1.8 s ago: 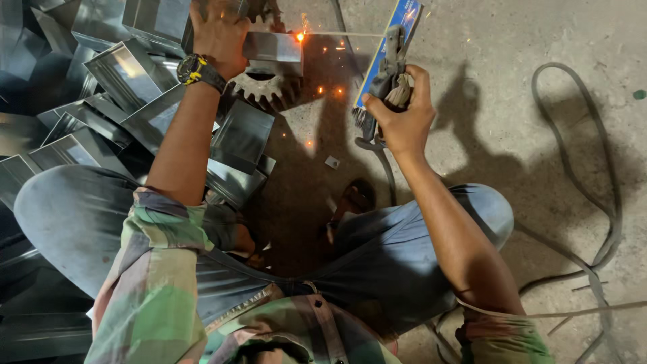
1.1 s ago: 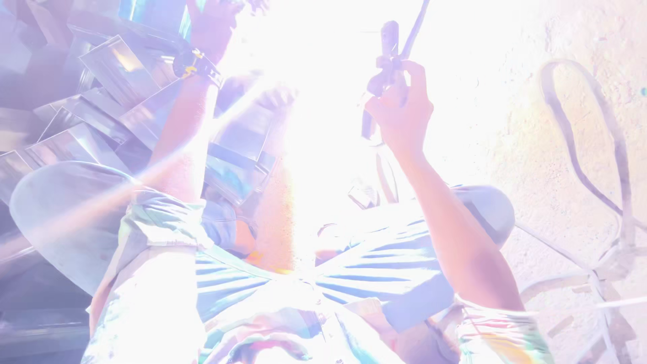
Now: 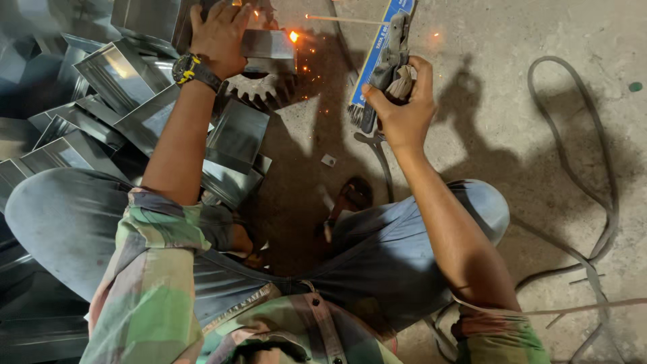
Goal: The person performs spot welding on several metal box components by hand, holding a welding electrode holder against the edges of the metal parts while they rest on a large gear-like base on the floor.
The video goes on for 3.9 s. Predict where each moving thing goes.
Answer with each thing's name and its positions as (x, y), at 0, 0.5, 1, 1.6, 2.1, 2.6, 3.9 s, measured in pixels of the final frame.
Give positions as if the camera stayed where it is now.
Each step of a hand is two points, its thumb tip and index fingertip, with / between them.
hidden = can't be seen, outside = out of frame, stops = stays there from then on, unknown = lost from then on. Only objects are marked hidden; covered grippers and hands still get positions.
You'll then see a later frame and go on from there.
sheet metal box: (261, 51) (251, 64) (245, 42) (250, 35) (250, 33) (249, 31) (247, 50)
left hand: (243, 56)/(249, 8) (252, 94)/(259, 87) (228, 25)/(234, 27) (224, 28)/(225, 32) (201, 20)/(199, 32) (188, 16)/(186, 23) (221, 17)/(224, 12)

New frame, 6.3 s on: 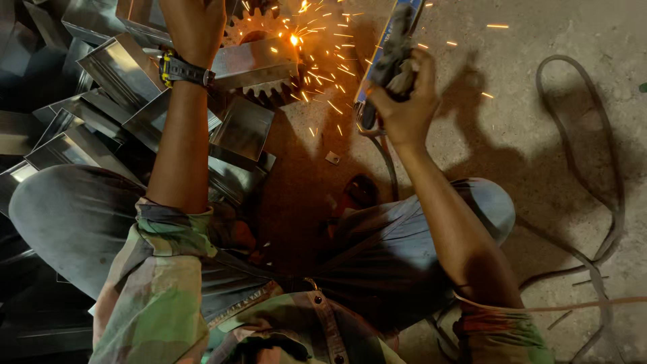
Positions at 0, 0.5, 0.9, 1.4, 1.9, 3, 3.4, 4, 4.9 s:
welding electrode holder with rod: (391, 66) (373, 71) (372, 71) (377, 68) (440, 47) (585, 88) (581, 83) (396, 72) (383, 107)
sheet metal box: (251, 64) (251, 64) (251, 64) (255, 61) (258, 59) (328, 142) hidden hidden hidden
sheet metal box: (152, 121) (152, 121) (152, 121) (152, 121) (152, 121) (152, 121) (176, 119) (194, 117) (186, 104)
right hand: (371, 85)/(404, 52) (351, 86)/(382, 58) (350, 90)/(380, 56) (363, 86)/(387, 52) (424, 50)/(456, 35) (603, 76)/(603, 81) (596, 68)/(601, 74) (381, 83)/(405, 62) (368, 115)/(394, 92)

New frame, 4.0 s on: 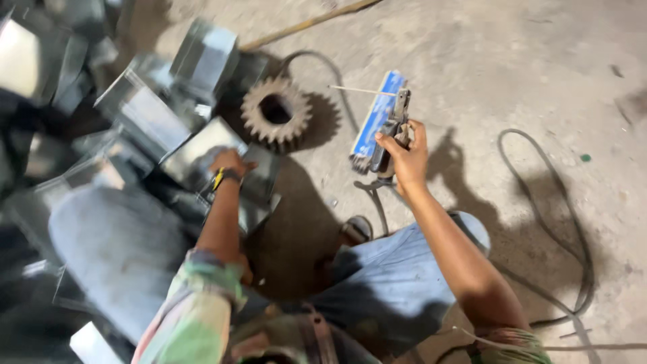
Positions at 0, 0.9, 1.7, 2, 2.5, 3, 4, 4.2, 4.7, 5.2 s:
welding electrode holder with rod: (392, 131) (379, 159) (375, 152) (373, 150) (373, 146) (372, 146) (373, 143) (373, 141) (377, 144) (370, 146)
sheet metal box: (205, 154) (201, 141) (269, 99) (272, 96) (272, 96) (272, 96) (272, 96) (267, 97) (273, 106) (276, 106)
left hand: (252, 164)/(237, 156) (220, 131)/(221, 131) (261, 95)/(258, 101) (227, 100)/(216, 100) (209, 93)/(198, 90) (204, 89)/(192, 88) (233, 101)/(234, 106) (254, 94)/(250, 89) (286, 92)/(285, 89) (277, 79)/(278, 77)
right hand: (380, 138)/(399, 125) (366, 164)/(389, 148) (360, 162)/(386, 145) (358, 158)/(383, 141) (358, 155)/(383, 139) (357, 156)/(380, 139) (358, 149)/(385, 132) (359, 151)/(387, 134) (359, 153)/(386, 138) (353, 157)/(379, 138)

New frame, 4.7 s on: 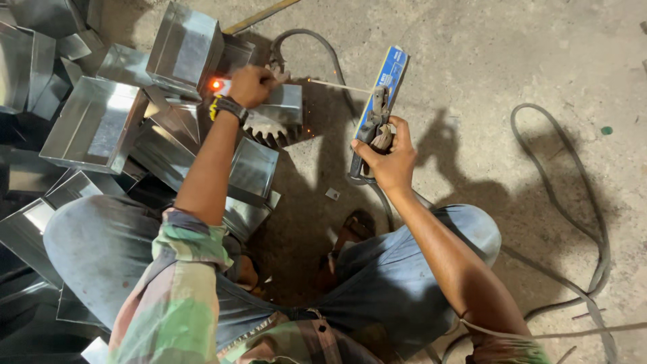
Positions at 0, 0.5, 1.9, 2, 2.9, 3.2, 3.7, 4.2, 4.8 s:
sheet metal box: (259, 101) (259, 102) (266, 99) (263, 99) (265, 111) (262, 84) (261, 82) (261, 82) (254, 85)
left hand: (273, 81)/(271, 78) (261, 69)/(261, 67) (273, 106)/(264, 59) (272, 117)/(268, 74) (250, 88)/(253, 91) (249, 75)/(252, 82) (203, 65)/(196, 72) (207, 62)/(195, 65) (233, 81)/(222, 84)

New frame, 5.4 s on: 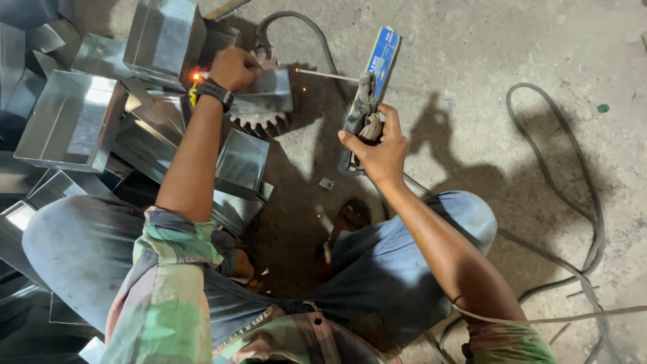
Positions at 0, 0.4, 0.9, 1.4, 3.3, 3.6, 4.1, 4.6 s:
welding electrode holder with rod: (362, 119) (359, 121) (357, 120) (356, 120) (448, 112) (435, 110) (406, 113) (374, 125)
sheet metal box: (150, 150) (150, 150) (150, 150) (150, 150) (150, 150) (150, 150) (152, 145) (245, 81)
left hand: (256, 70)/(255, 65) (257, 62)/(255, 57) outside outside outside (182, 84)/(141, 80) (175, 116)/(173, 124) (230, 63)/(231, 63)
right hand: (343, 132)/(372, 110) (342, 135)/(372, 110) (340, 137)/(363, 113) (340, 136)/(360, 115) (443, 104)/(465, 100) (425, 105)/(448, 98) (394, 115)/(418, 101) (358, 132)/(384, 111)

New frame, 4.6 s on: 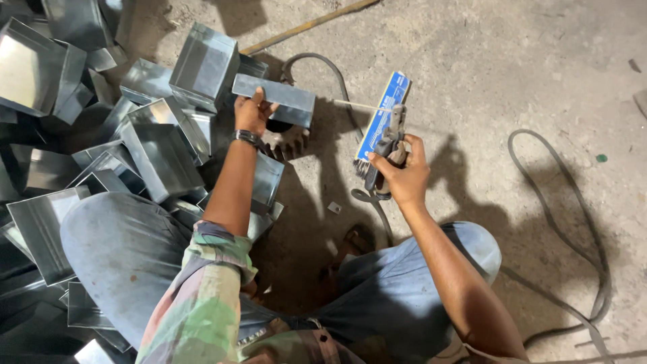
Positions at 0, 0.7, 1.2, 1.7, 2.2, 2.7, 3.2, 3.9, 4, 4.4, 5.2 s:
welding electrode holder with rod: (388, 150) (373, 143) (373, 142) (374, 141) (372, 141) (375, 137) (375, 137) (371, 141) (371, 142) (369, 143) (375, 137)
left hand: (260, 86)/(261, 86) (200, 84)/(190, 83) (197, 80)/(184, 77) (201, 81)/(183, 76) (206, 81)/(194, 77) (256, 96)/(249, 91) (282, 92)/(279, 88) (267, 60)/(262, 52) (249, 43)/(241, 41) (220, 26)/(209, 39) (261, 67)/(248, 53)
right hand: (373, 155)/(397, 138) (355, 155)/(383, 135) (357, 154)/(380, 135) (359, 155)/(378, 134) (355, 154)/(378, 135) (356, 147)/(384, 128) (355, 147)/(382, 129) (354, 153)/(381, 132) (354, 154)/(380, 133) (354, 155)/(377, 135) (359, 151)/(383, 130)

